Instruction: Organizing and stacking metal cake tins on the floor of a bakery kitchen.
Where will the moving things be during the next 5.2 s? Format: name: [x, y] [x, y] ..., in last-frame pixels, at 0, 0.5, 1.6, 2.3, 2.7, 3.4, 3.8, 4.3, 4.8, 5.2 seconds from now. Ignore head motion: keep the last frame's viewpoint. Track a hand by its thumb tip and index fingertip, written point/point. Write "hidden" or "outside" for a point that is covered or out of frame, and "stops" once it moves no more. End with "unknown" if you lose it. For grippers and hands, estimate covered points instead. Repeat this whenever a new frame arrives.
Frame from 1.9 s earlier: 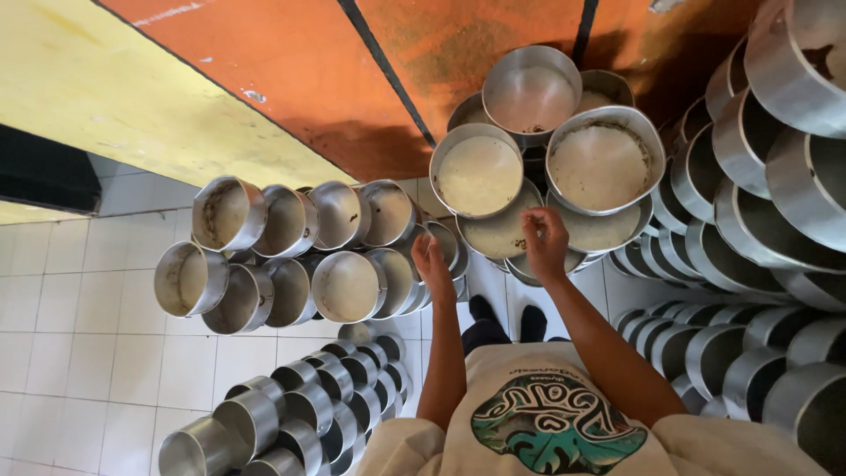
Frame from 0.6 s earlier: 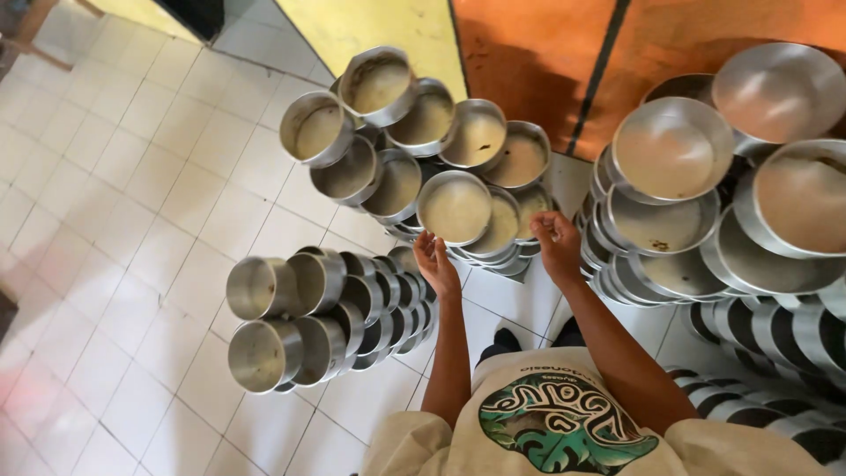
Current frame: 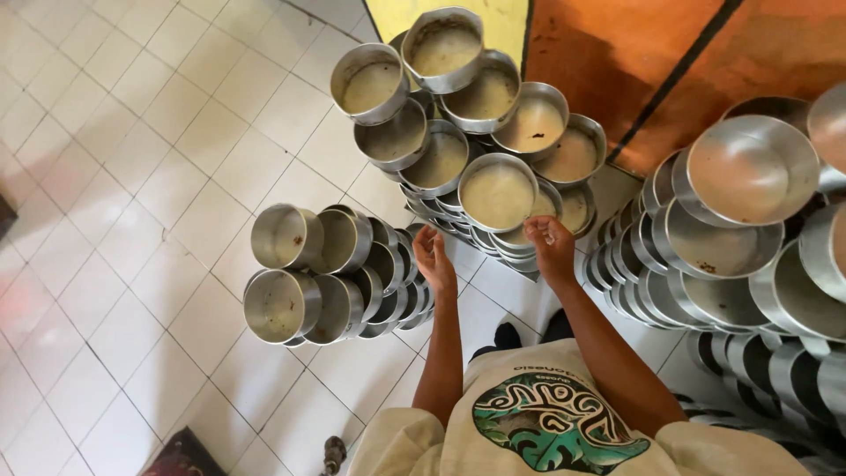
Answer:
dented round metal cake tin: [444, 49] [444, 49] [444, 49] [444, 49] [444, 49] [444, 49] [451, 30] [451, 31] [465, 45] [491, 62]
left hand: [437, 237]/[428, 227] [429, 227]/[419, 219] [438, 202]/[435, 196] [410, 148]/[412, 143] [433, 121]/[424, 122] [441, 96]/[433, 102] [443, 92]/[436, 94] [446, 90]/[438, 89] [450, 95]/[446, 91] [464, 108]/[460, 104]
right hand: [530, 227]/[526, 223] [519, 208]/[515, 205] [520, 178]/[518, 175] [492, 131]/[491, 125] [482, 81]/[503, 71] [483, 68]/[504, 67] [479, 67]/[501, 64] [478, 66]/[501, 64] [493, 88]/[514, 82] [519, 107]/[540, 98]

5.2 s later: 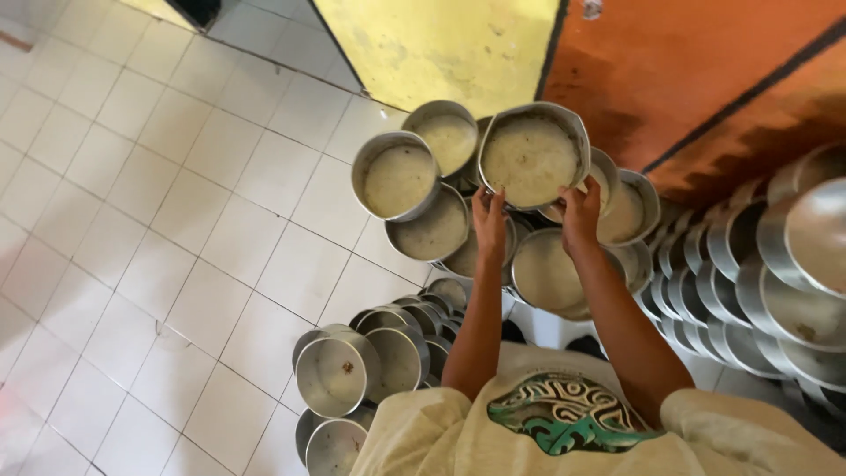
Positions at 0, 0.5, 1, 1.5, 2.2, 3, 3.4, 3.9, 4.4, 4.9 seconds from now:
dented round metal cake tin: [534, 155] [579, 194] [642, 232] [732, 243] outside outside outside outside outside outside
left hand: [499, 193]/[488, 183] [526, 214]/[513, 205] [569, 232]/[557, 217] [626, 232]/[617, 217] [760, 268]/[744, 246] [796, 325]/[777, 300] [819, 362]/[802, 333] [839, 383]/[811, 351] [814, 362]/[787, 336] [814, 358]/[789, 328]
right hand: [563, 187]/[580, 171] [606, 217]/[619, 199] [656, 254]/[670, 235] [728, 259]/[740, 243] outside outside outside outside outside outside

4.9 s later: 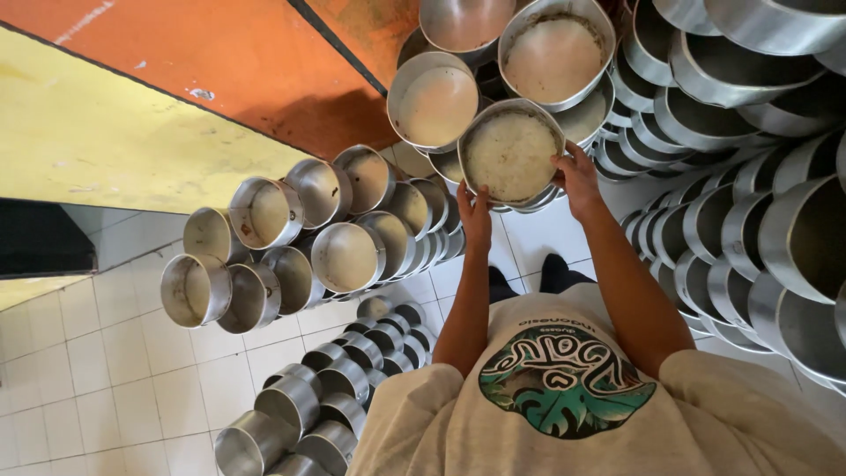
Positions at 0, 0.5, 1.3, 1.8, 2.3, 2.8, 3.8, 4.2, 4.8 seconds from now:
left hand: [483, 187]/[468, 176] [482, 184]/[467, 175] [485, 180]/[466, 172] [482, 177]/[455, 172] [481, 174]/[460, 161] [482, 173]/[462, 162] [459, 155]/[431, 134] [459, 153]/[435, 137] [455, 149]/[436, 137]
right hand: [554, 157]/[557, 141] [553, 154]/[556, 141] [555, 153]/[560, 140] [557, 150]/[566, 139] [552, 148]/[560, 138] [553, 148]/[560, 139] [533, 138]/[560, 95] [535, 135]/[566, 88] [540, 129]/[570, 83]

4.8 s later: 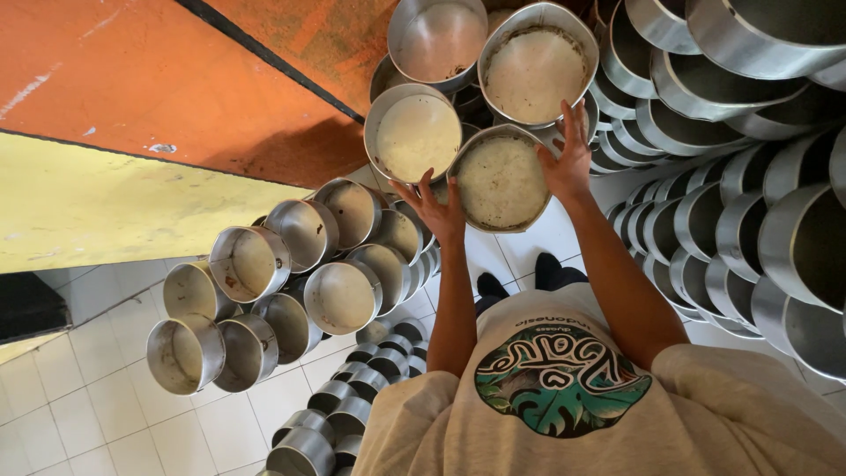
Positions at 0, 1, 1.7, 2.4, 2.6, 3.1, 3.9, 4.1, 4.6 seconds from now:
dented round metal cake tin: [501, 178] [505, 172] [507, 168] [507, 170] [506, 169] [507, 166] [508, 165] [507, 165] [501, 160]
left hand: [452, 177]/[431, 167] [455, 174]/[430, 163] [457, 170]/[423, 160] [458, 174]/[420, 165] [446, 176]/[409, 172] [446, 184]/[405, 188] [457, 183]/[411, 194] [449, 190]/[411, 196] [430, 215]/[397, 221]
right hand: [538, 147]/[566, 99] [541, 140]/[571, 89] [539, 133]/[573, 81] [539, 132]/[574, 82] [537, 123]/[582, 81] [593, 138]/[593, 142] [558, 146]/[570, 139] [571, 143]/[577, 139] [598, 142]/[592, 147]

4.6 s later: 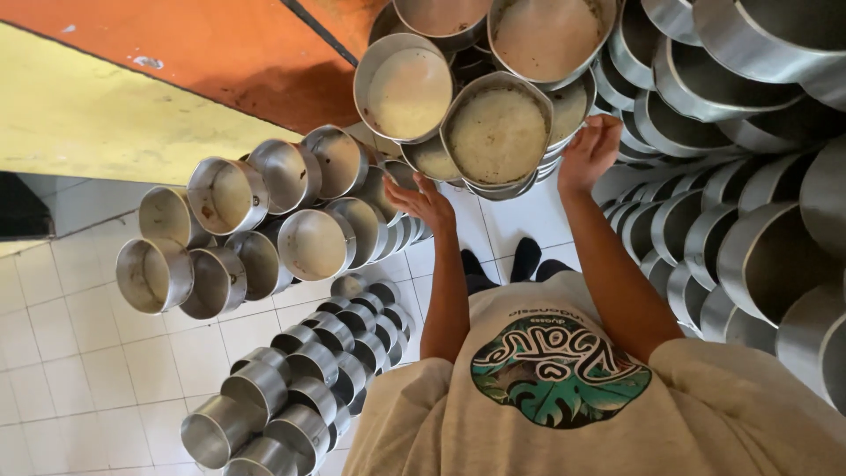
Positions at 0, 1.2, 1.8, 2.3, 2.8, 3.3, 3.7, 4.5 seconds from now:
left hand: [416, 173]/[383, 175] [319, 250]/[297, 263] [291, 278]/[273, 294] [277, 286]/[265, 300] [266, 286]/[262, 287] [270, 258]/[267, 258] [256, 235]/[254, 239] [252, 221]/[259, 220]
right hand: [597, 117]/[590, 123] [417, 167]/[419, 167] [360, 237]/[361, 233] [326, 188]/[330, 189] [312, 173]/[308, 158] [305, 164]/[300, 152] [285, 171]/[286, 158] [281, 169]/[289, 161]

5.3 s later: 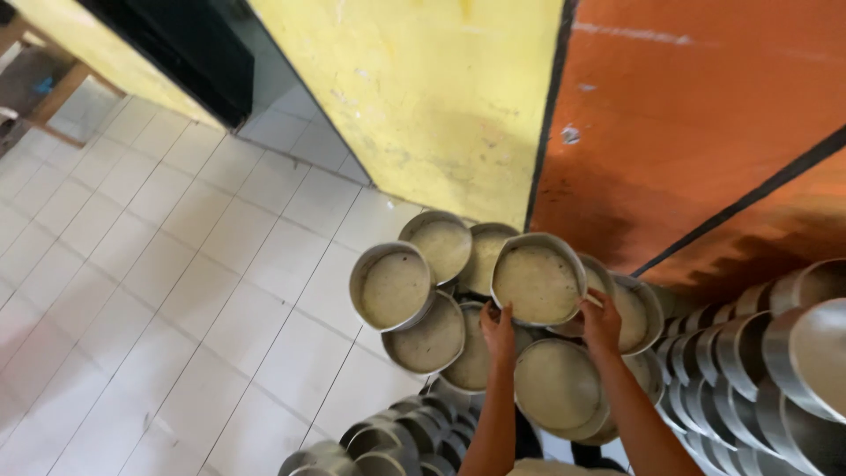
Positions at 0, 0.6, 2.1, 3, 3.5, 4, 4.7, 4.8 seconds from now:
dented round metal cake tin: [538, 279] [576, 309] [611, 357] [764, 405] outside outside outside outside
left hand: [507, 303]/[492, 299] [536, 327]/[528, 325] [549, 364]/[551, 361] [664, 389]/[656, 378] [747, 423]/[730, 405] outside/[816, 428] outside outside
right hand: [582, 299]/[586, 289] [622, 322]/[624, 314] [659, 371]/[658, 354] [801, 433]/[804, 417] outside outside outside outside

